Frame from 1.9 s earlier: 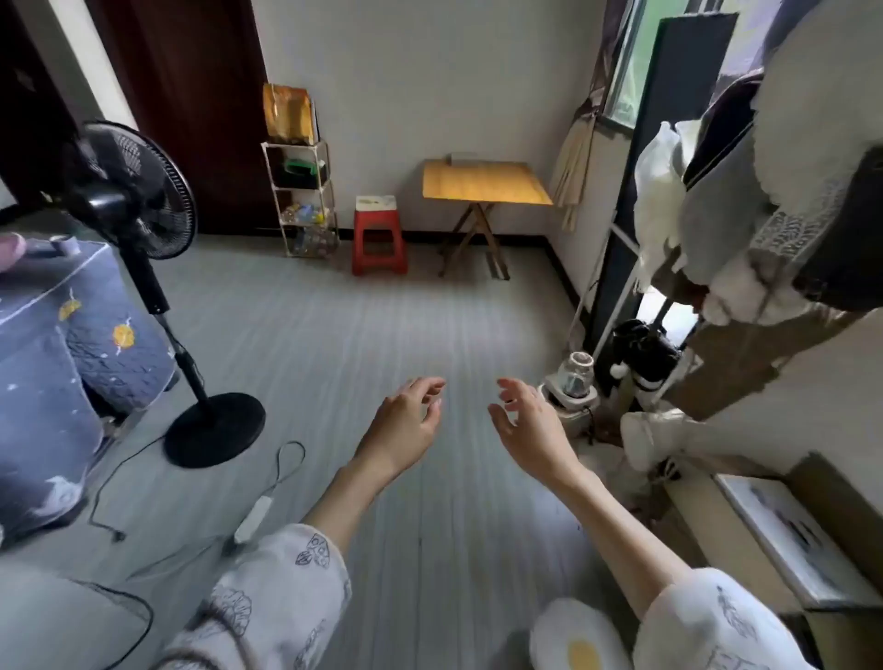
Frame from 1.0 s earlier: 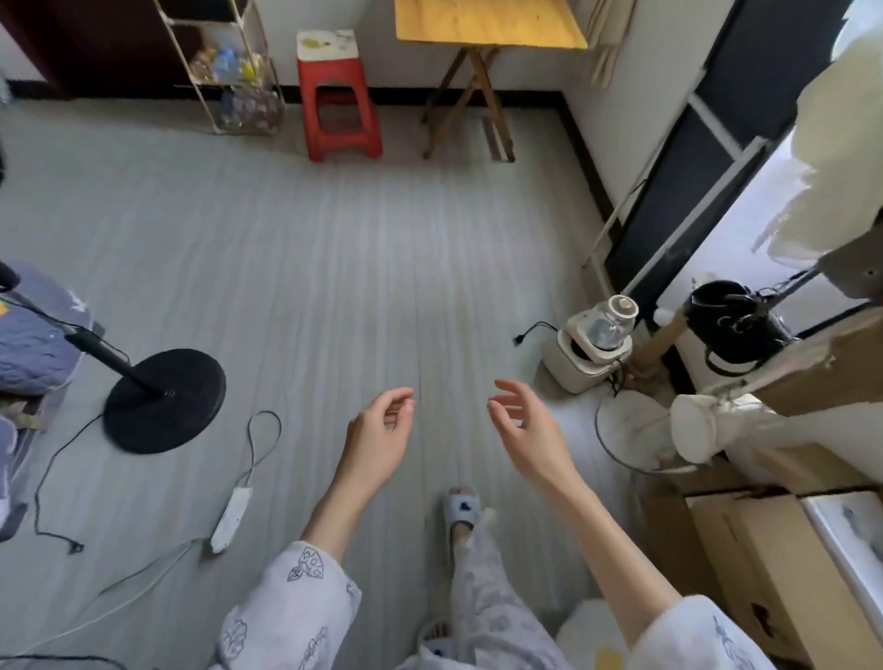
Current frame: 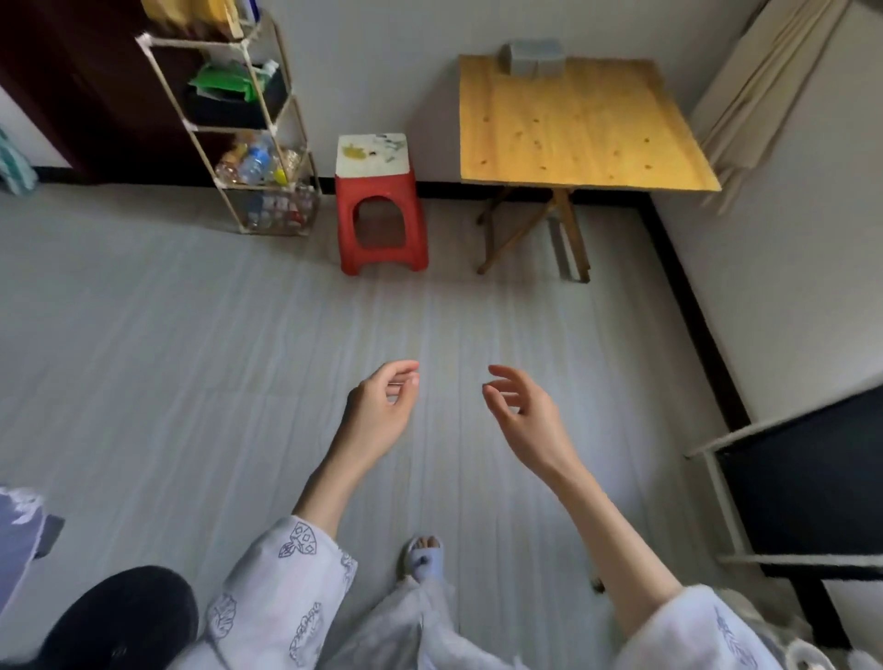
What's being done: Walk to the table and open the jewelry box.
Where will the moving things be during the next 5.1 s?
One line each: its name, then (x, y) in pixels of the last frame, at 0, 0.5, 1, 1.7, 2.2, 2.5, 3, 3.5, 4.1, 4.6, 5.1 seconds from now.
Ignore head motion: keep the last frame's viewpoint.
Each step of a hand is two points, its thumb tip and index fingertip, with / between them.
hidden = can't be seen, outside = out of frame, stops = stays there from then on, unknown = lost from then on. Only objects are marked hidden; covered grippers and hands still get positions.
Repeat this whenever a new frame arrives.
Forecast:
gray jewelry box: (534, 57) (534, 57) (534, 57) (534, 57) (534, 57) (534, 57) (534, 57) (535, 56) (536, 62) (533, 61) (518, 69)
left hand: (414, 377)/(419, 366) (446, 169)/(451, 167) (442, 74)/(447, 74) (439, 19)/(445, 23) (482, 18)/(486, 24) (503, 14)/(507, 21) (522, 30)/(526, 36) (526, 68)/(540, 48) (522, 73)/(538, 58) (521, 70)/(535, 54) (497, 71)/(510, 63)
right hand: (485, 385)/(482, 368) (484, 179)/(484, 176) (475, 77)/(473, 80) (465, 23)/(466, 27) (503, 22)/(506, 28) (517, 22)/(521, 29) (530, 36)/(532, 43) (542, 62)/(541, 68) (541, 62)/(535, 71) (535, 66)/(530, 69) (504, 71)/(498, 78)

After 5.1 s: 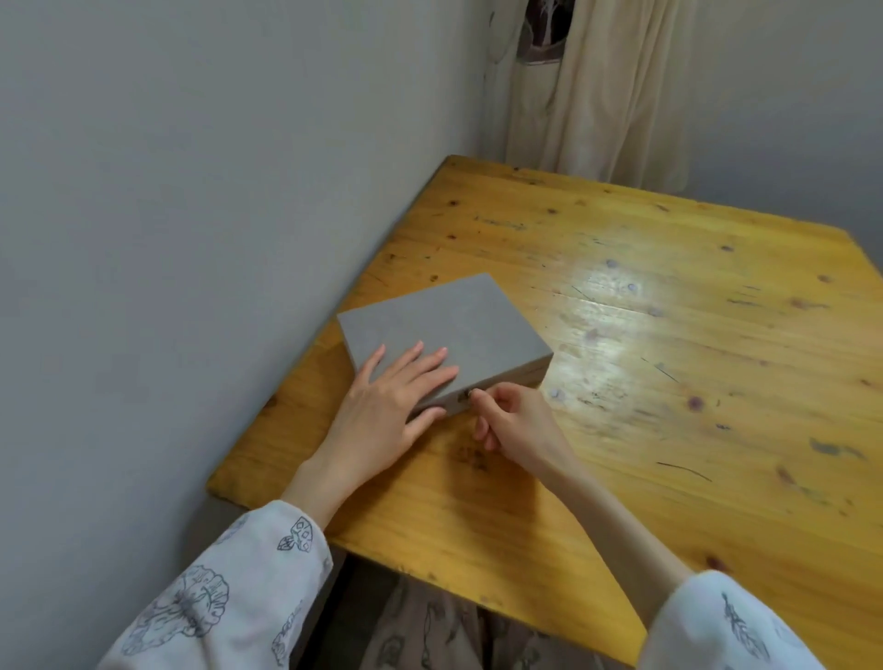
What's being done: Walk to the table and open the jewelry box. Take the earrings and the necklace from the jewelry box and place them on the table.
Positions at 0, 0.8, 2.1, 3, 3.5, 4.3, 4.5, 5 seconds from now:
gray jewelry box: (446, 343) (430, 321) (484, 321) (524, 273) stops
blue feather earring: hidden (486, 232) (486, 232) (486, 232) (486, 232) (492, 224) (490, 199) (560, 338)
left hand: (444, 405)/(457, 358) (371, 227)/(346, 216) (416, 330)/(399, 285) (469, 287)/(454, 244) (470, 283)/(456, 246) (468, 293)/(455, 267) (463, 288)/(445, 261) (485, 312)/(489, 303)
right hand: (470, 388)/(472, 417) (478, 399)/(477, 392) (494, 424)/(502, 427) (520, 357)/(532, 362) (509, 203)/(505, 208) (491, 164)/(483, 168) (502, 163)/(499, 162) (549, 285)/(545, 293)

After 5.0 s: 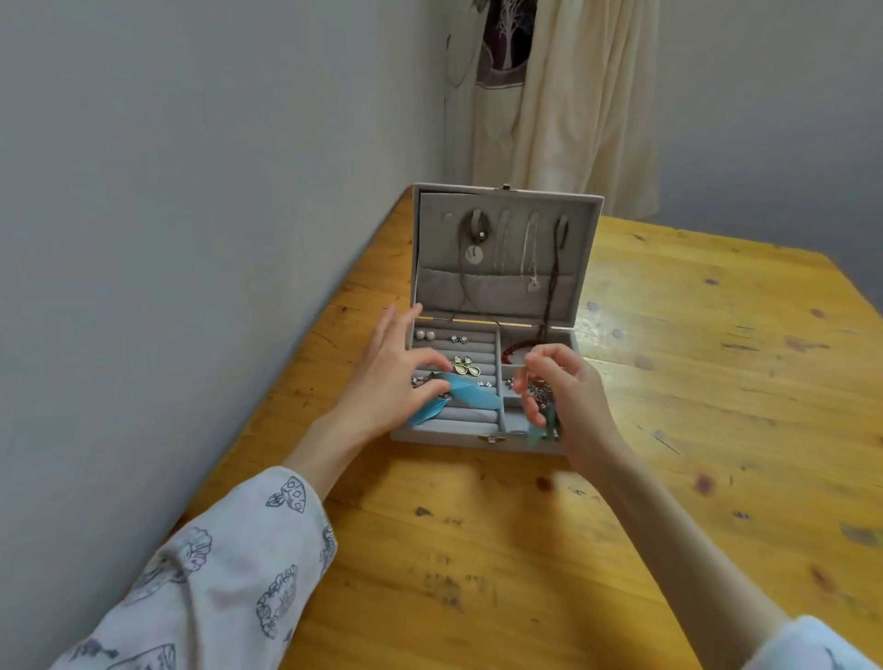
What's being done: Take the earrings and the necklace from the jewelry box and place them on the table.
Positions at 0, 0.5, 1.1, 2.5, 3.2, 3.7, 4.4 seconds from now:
blue feather earring: (541, 412) (543, 418) (512, 501) (525, 515) (546, 521) (539, 551) (556, 603)
blue feather earring: (450, 395) (447, 361) (445, 444) (472, 583) (487, 567) (471, 584) (498, 566)
left hand: (451, 381)/(455, 369) (448, 318)/(454, 316) (455, 398)/(465, 386) (474, 497)/(482, 503) (496, 526)/(477, 439) (458, 480)/(473, 483) (444, 490)/(463, 494)
right hand: (525, 354)/(520, 364) (530, 370)/(527, 376) (449, 441)/(448, 454) (465, 530)/(462, 529) (482, 530)/(480, 538) (476, 551)/(460, 556) (495, 519)/(494, 541)

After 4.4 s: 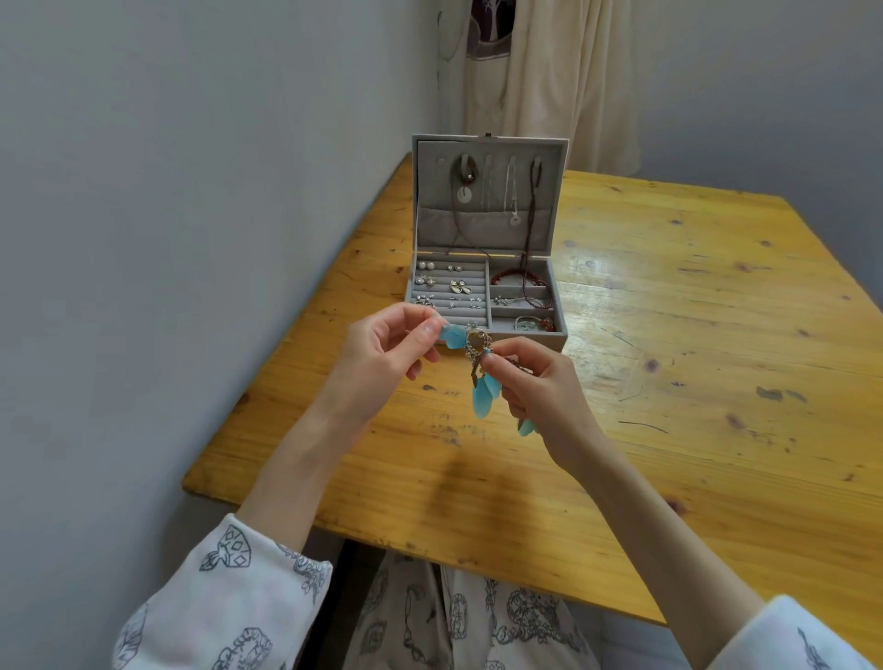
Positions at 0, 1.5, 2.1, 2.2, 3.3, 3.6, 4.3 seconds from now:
blue feather earring: (526, 424) (507, 429) (509, 417) (507, 419) (462, 423) (437, 413) (431, 398)
blue feather earring: (477, 367) (469, 403) (452, 401) (453, 402) (403, 409) (387, 413) (382, 395)
left hand: (439, 320)/(452, 323) (470, 348)/(474, 348) (459, 334)/(459, 334) (465, 344)/(462, 345) (397, 345)/(392, 352) (381, 358)/(376, 363) (375, 339)/(370, 340)
right hand: (478, 355)/(476, 365) (471, 349)/(468, 366) (463, 343)/(458, 357) (465, 344)/(459, 358) (449, 356)/(440, 360) (421, 365)/(413, 367) (413, 347)/(403, 349)

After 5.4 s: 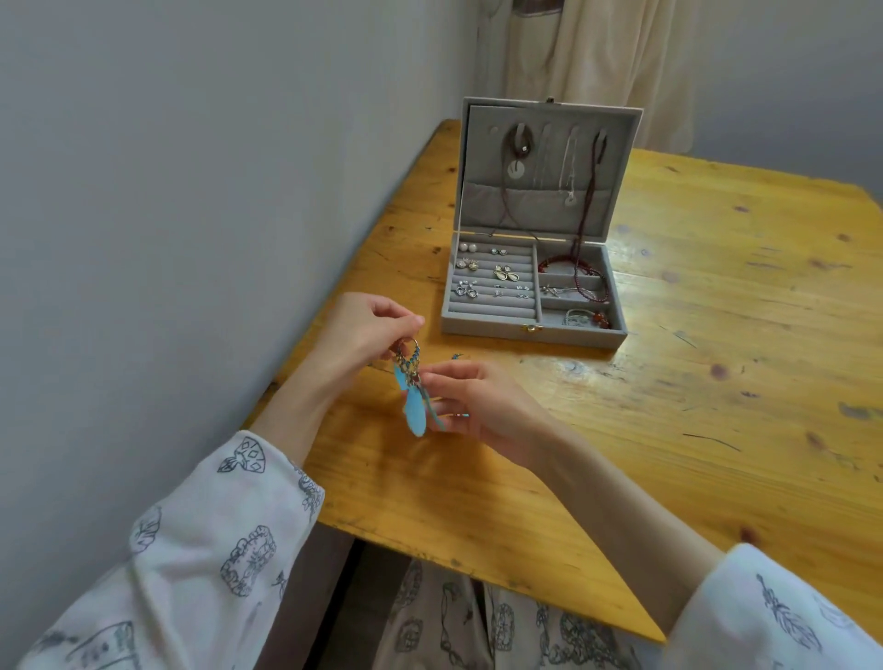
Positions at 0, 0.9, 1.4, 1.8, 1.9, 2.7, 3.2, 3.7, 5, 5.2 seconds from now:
pearl stud earring: (464, 247) (464, 247) (464, 247) (464, 247) (463, 247) (523, 359) (533, 346) stops
pearl stud earring: (472, 247) (472, 247) (472, 247) (472, 248) (472, 249) (536, 362) stops
left hand: (425, 319)/(422, 327) (437, 303)/(437, 296) (468, 238)/(467, 229) (466, 237)/(459, 231) (466, 237)/(457, 230) (532, 356)/(526, 348) (514, 350)/(524, 332) (491, 354)/(496, 341) (473, 258)/(480, 245) (488, 242)/(502, 223)
right hand: (417, 379)/(406, 376) (520, 316)/(509, 328) (495, 241)/(484, 240) (476, 242)/(475, 241) (478, 242)/(479, 241) (555, 359)/(554, 355) (563, 363)/(560, 360) (575, 355)/(565, 352) (547, 262)/(533, 257) (514, 250)/(506, 237)

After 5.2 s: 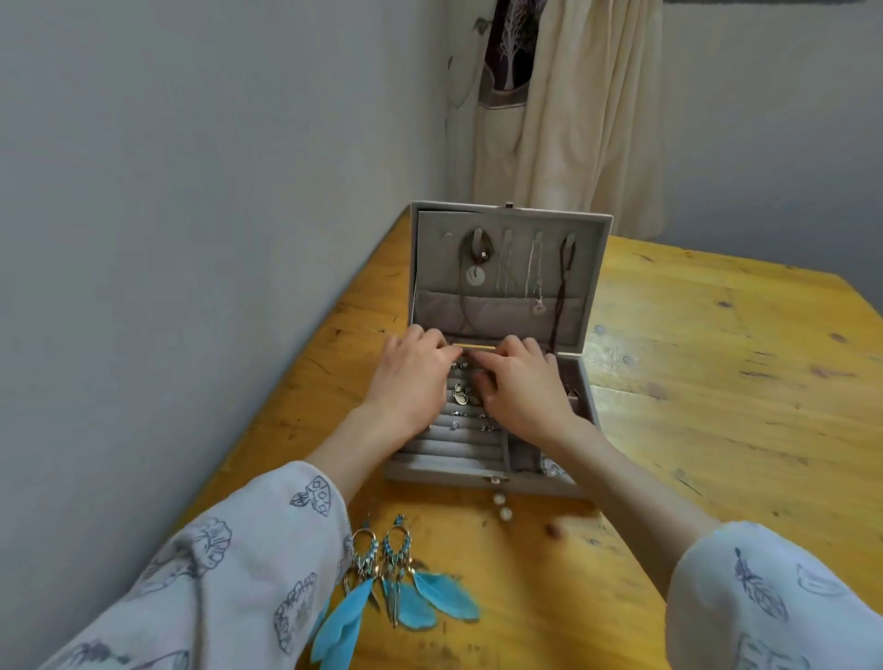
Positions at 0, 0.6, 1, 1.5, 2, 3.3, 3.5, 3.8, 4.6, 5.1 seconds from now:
small silver stud earring: (455, 366) (453, 370) (514, 471) (557, 517) stops
small silver stud earring: (465, 363) (464, 370) (566, 499) (570, 518) stops
small gold earring: (415, 384) (415, 384) (415, 384) (415, 384) hidden (498, 511) (512, 547) (503, 543) (512, 535) (512, 535)
small gold earring: (428, 386) (428, 386) (428, 386) (428, 386) hidden (534, 523) (532, 552) (516, 554) (529, 553) (529, 553)
left hand: (445, 357)/(462, 333) (458, 354)/(455, 351) (519, 458)/(517, 453) (569, 494)/(567, 476) (471, 423)/(478, 409) (502, 516)/(503, 504) (516, 545)/(512, 536) (512, 544)/(511, 524) (448, 383)/(451, 361) (457, 379)/(461, 376)
right hand: (477, 365)/(469, 347) (466, 361)/(465, 365) (560, 502)/(565, 505) (569, 517)/(567, 504) (565, 453)/(555, 451) (533, 537)/(539, 533) (535, 570)/(538, 564) (519, 570)/(516, 558) (488, 387)/(483, 378) (461, 384)/(462, 385)

